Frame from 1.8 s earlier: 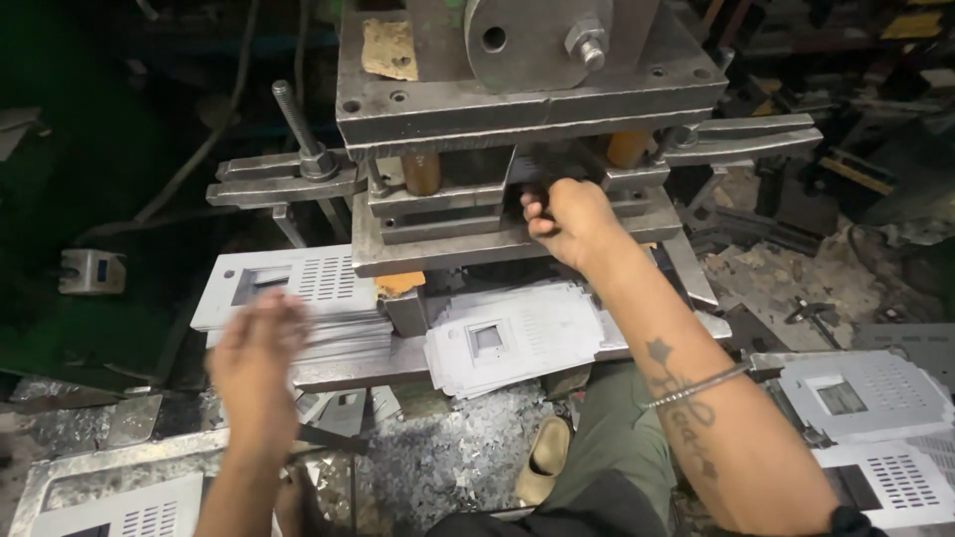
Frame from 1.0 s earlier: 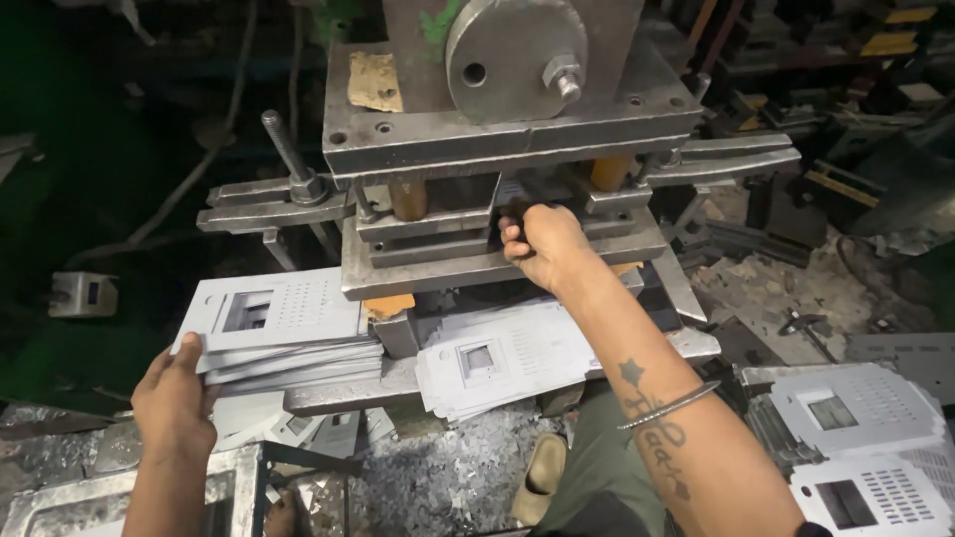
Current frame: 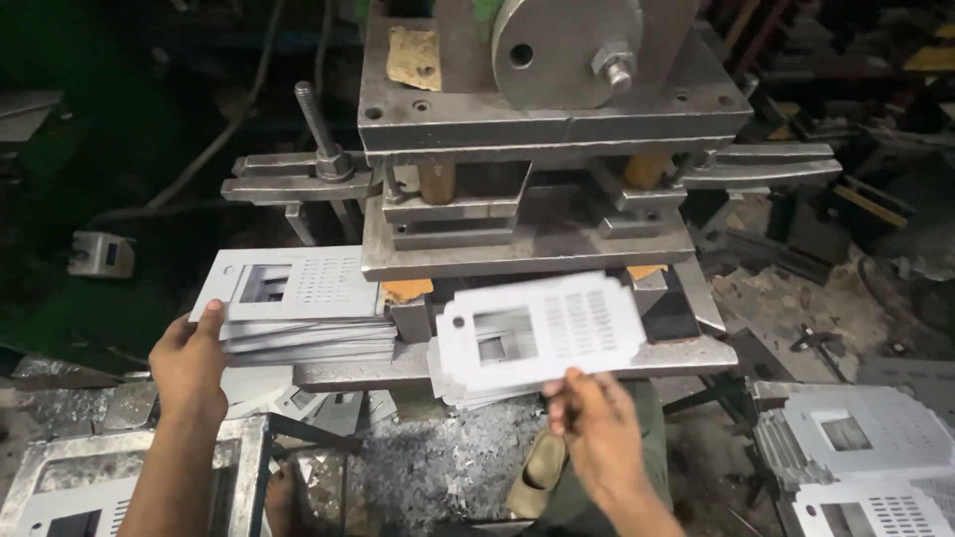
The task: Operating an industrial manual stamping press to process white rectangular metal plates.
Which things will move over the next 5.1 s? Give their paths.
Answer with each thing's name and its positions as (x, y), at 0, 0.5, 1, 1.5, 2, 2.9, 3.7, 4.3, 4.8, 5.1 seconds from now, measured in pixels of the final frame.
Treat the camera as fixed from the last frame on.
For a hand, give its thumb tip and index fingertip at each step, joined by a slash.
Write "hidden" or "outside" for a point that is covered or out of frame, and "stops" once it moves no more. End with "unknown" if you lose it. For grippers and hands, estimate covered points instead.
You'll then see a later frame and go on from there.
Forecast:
white slotted metal plate: (543, 328) (521, 337) (521, 337) (521, 337) (521, 337) (521, 337) (521, 337) hidden hidden hidden
white slotted metal plate: (291, 285) (252, 317) (234, 324) (188, 329) (540, 235) (545, 173) (544, 188) (534, 329) (523, 333) (523, 333)
white slotted metal plate: hidden hidden hidden (292, 291) (292, 291) (292, 291) (282, 308) (313, 306) (541, 212) (556, 170)
left hand: (212, 306)/(214, 310) (142, 377)/(166, 370) (122, 397)/(150, 391) (78, 403)/(111, 385) (431, 272)/(457, 271) (183, 400)/(247, 381) (187, 374)/(209, 367) (196, 362)/(226, 360) (439, 245)/(467, 246) (288, 237)/(304, 234)
right hand: (573, 366)/(563, 375) (530, 396)/(521, 417) (517, 402)/(506, 421) (534, 402)/(520, 419) (556, 278)/(535, 280) (541, 204)/(530, 196) (547, 201)/(534, 191) (577, 363)/(561, 366) (556, 210)/(536, 216) (552, 190)/(536, 190)

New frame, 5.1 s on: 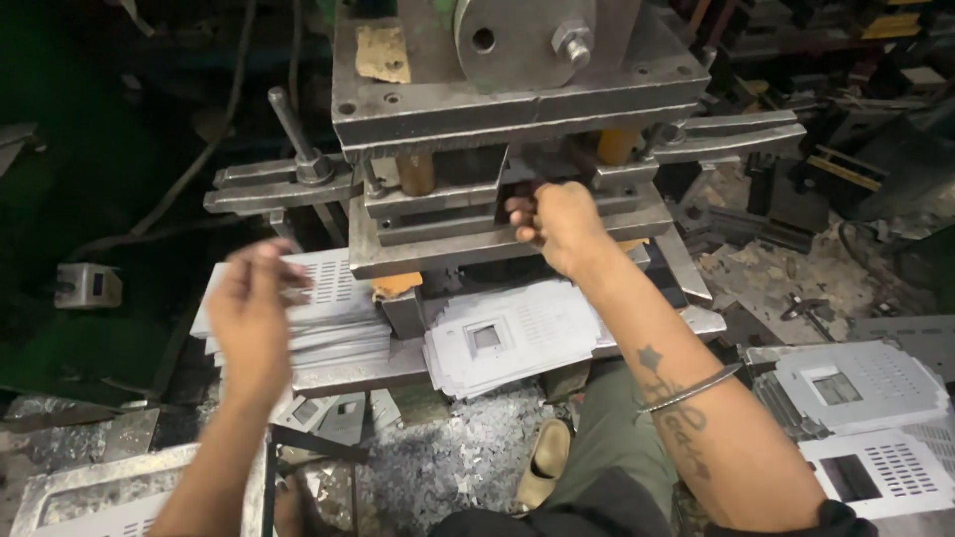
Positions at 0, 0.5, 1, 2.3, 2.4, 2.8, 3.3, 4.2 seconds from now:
white slotted metal plate: (534, 172) (532, 169) (537, 167) (510, 356) (517, 343) stops
white slotted metal plate: (301, 288) (301, 288) (301, 288) (301, 288) (276, 314) (268, 307) (358, 371) (544, 186)
left hand: (278, 252)/(294, 250) (340, 349)/(338, 246) (335, 351)/(335, 250) (324, 363)/(330, 265) (319, 364)/(324, 266) (327, 348)/(336, 283) (398, 398)/(409, 336) (380, 347)/(346, 250)
right hand: (536, 192)/(520, 193) (528, 205)/(515, 197) (526, 204)/(512, 196) (550, 362)/(541, 382) (546, 365)/(537, 388) (525, 373)/(512, 393) (415, 399)/(409, 369) (543, 212)/(524, 223)

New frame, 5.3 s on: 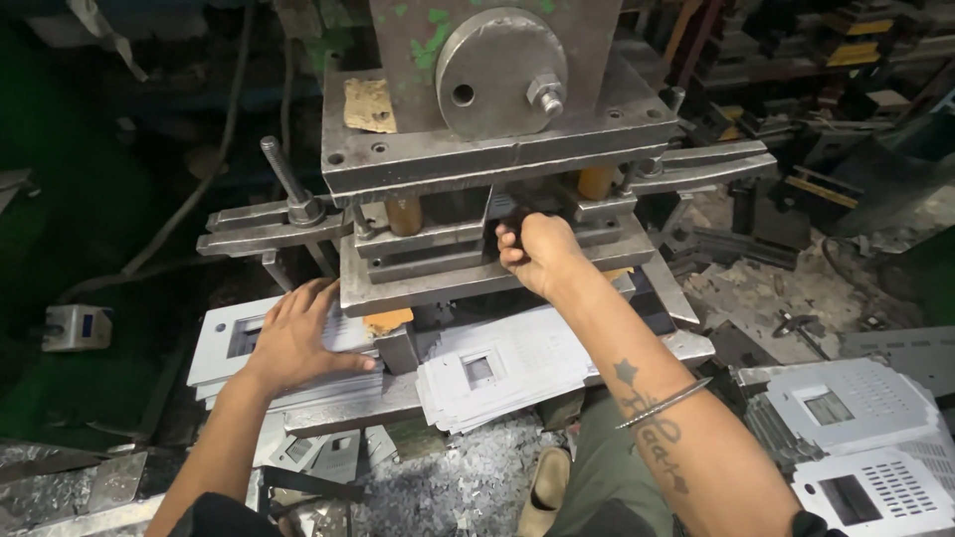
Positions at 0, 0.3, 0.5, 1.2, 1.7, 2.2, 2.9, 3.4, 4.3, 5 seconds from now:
white slotted metal plate: (515, 201) (514, 217) (512, 217) (502, 359) stops
white slotted metal plate: (275, 334) (275, 334) (275, 334) (244, 371) (400, 390) (497, 250) (510, 206) stops
left hand: (373, 370)/(333, 281) (372, 369)/(332, 281) (371, 370)/(331, 282) (250, 424)/(289, 331) (440, 424)/(466, 350) (364, 361)/(309, 271) (380, 373)/(328, 287) stops
right hand: (520, 231)/(507, 222) (522, 234)/(509, 222) (521, 233)/(508, 220) (533, 392)/(521, 410) (489, 396)/(477, 405) (604, 247)/(587, 258) (515, 229)/(507, 236) (523, 234)/(514, 222) (519, 231)/(512, 221) (515, 229)/(514, 231)

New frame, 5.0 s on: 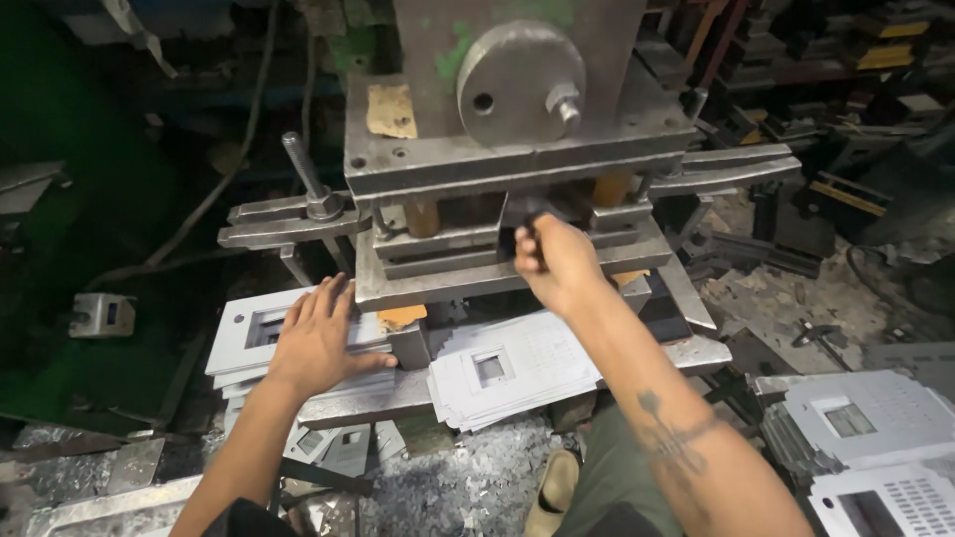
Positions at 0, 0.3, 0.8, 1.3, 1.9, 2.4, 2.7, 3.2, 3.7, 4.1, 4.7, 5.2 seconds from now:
white slotted metal plate: (530, 207) (524, 354) (503, 368) stops
white slotted metal plate: (291, 327) (291, 327) (271, 404) (268, 333) (233, 309) (316, 360) (401, 357) (502, 230) (519, 205) stops
left hand: (394, 364)/(345, 277) (390, 367)/(342, 280) (310, 409)/(343, 347) (324, 386)/(321, 321) (229, 346)/(237, 321) (334, 400)/(345, 370) (295, 378)/(278, 339) (339, 353)/(311, 314) (349, 365)/(305, 312) (352, 363)/(306, 311) (356, 368)/(306, 309) (343, 366)/(305, 310)
right hand: (535, 227)/(534, 230) (569, 377)/(562, 383) (471, 440)/(459, 440) (451, 454)/(438, 465) (462, 453)/(448, 472) (377, 386)/(362, 386) (497, 359)/(479, 377) (582, 271)/(565, 275) (517, 231)/(506, 245) (536, 234)/(526, 222) (530, 233)/(522, 222) (537, 232)/(533, 233)

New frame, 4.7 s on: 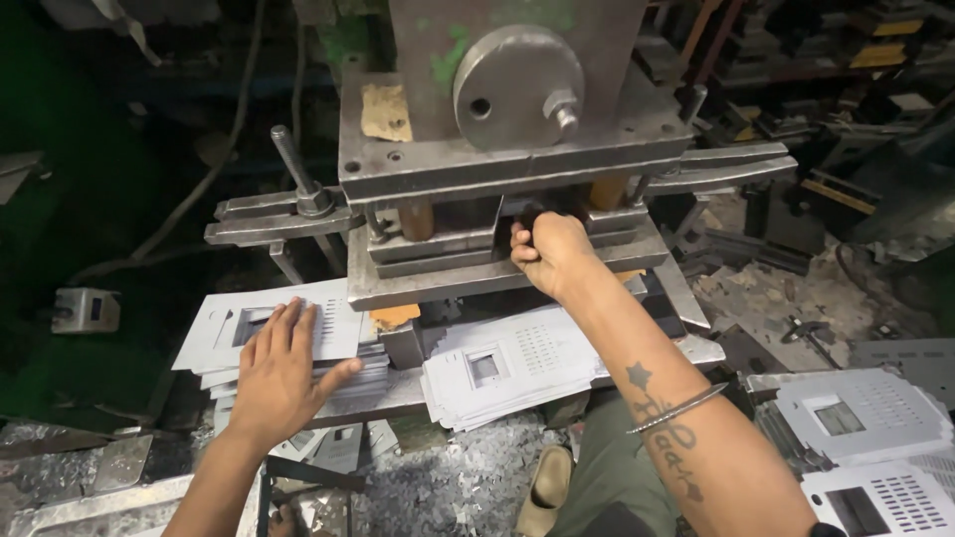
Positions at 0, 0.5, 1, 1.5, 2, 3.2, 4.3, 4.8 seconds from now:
white slotted metal plate: (522, 209) (521, 206) (517, 361) (535, 365) stops
white slotted metal plate: (273, 327) (266, 324) (270, 345) (437, 366) (524, 229) (523, 201) (522, 205) (515, 191)
left hand: (355, 364)/(303, 305) (341, 362)/(302, 305) (251, 392)/(281, 331) (423, 429)/(422, 335) (369, 361)/(312, 289) (372, 364)/(312, 293) (338, 373)/(302, 297) (272, 355)/(274, 315)
right hand: (529, 228)/(521, 218) (536, 227)/(532, 229) (554, 391)/(544, 412) (504, 366)/(489, 364) (613, 254)/(596, 263) (524, 233)/(511, 223) (528, 229)/(526, 231) (524, 213)/(516, 208)

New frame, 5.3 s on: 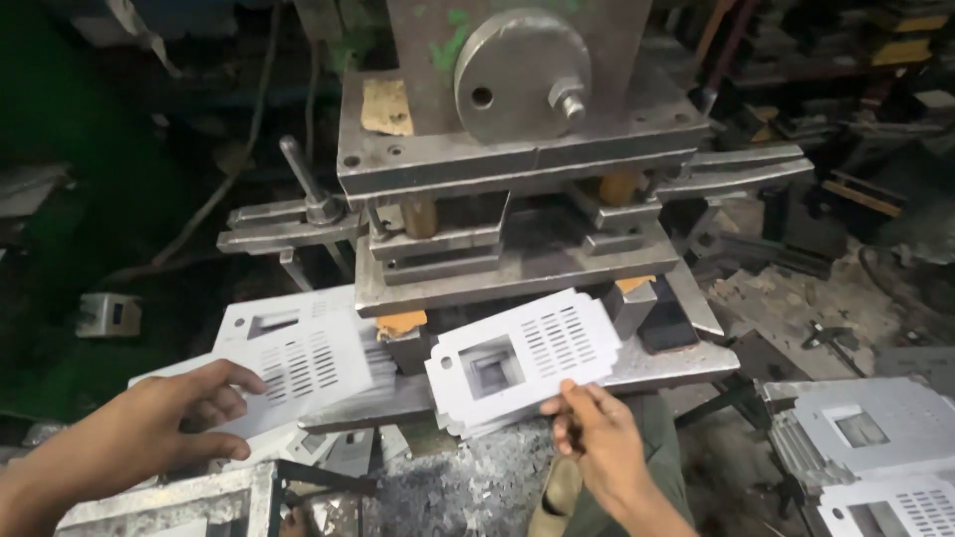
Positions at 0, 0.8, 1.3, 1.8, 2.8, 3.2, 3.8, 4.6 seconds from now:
white slotted metal plate: (261, 380) (539, 318) (541, 198) (533, 192) (529, 201) (533, 203) (523, 350) (523, 350)
white slotted metal plate: (295, 315) (295, 315) (295, 315) (295, 315) (295, 315) (292, 318) (250, 394) (533, 226)
left hand: (256, 449)/(257, 397) (426, 386)/(410, 304) (366, 378)/(304, 289) (370, 378)/(307, 293) (351, 371)/(305, 293) (282, 358)/(289, 317) (262, 460)/(259, 421) (362, 347)/(329, 287)
right hand: (574, 383)/(563, 390) (569, 336)/(556, 334) (539, 239)/(520, 250) (545, 224)/(530, 216) (539, 224)/(526, 213) (538, 205)/(532, 198) (557, 391)/(545, 412) (579, 232)/(567, 237)

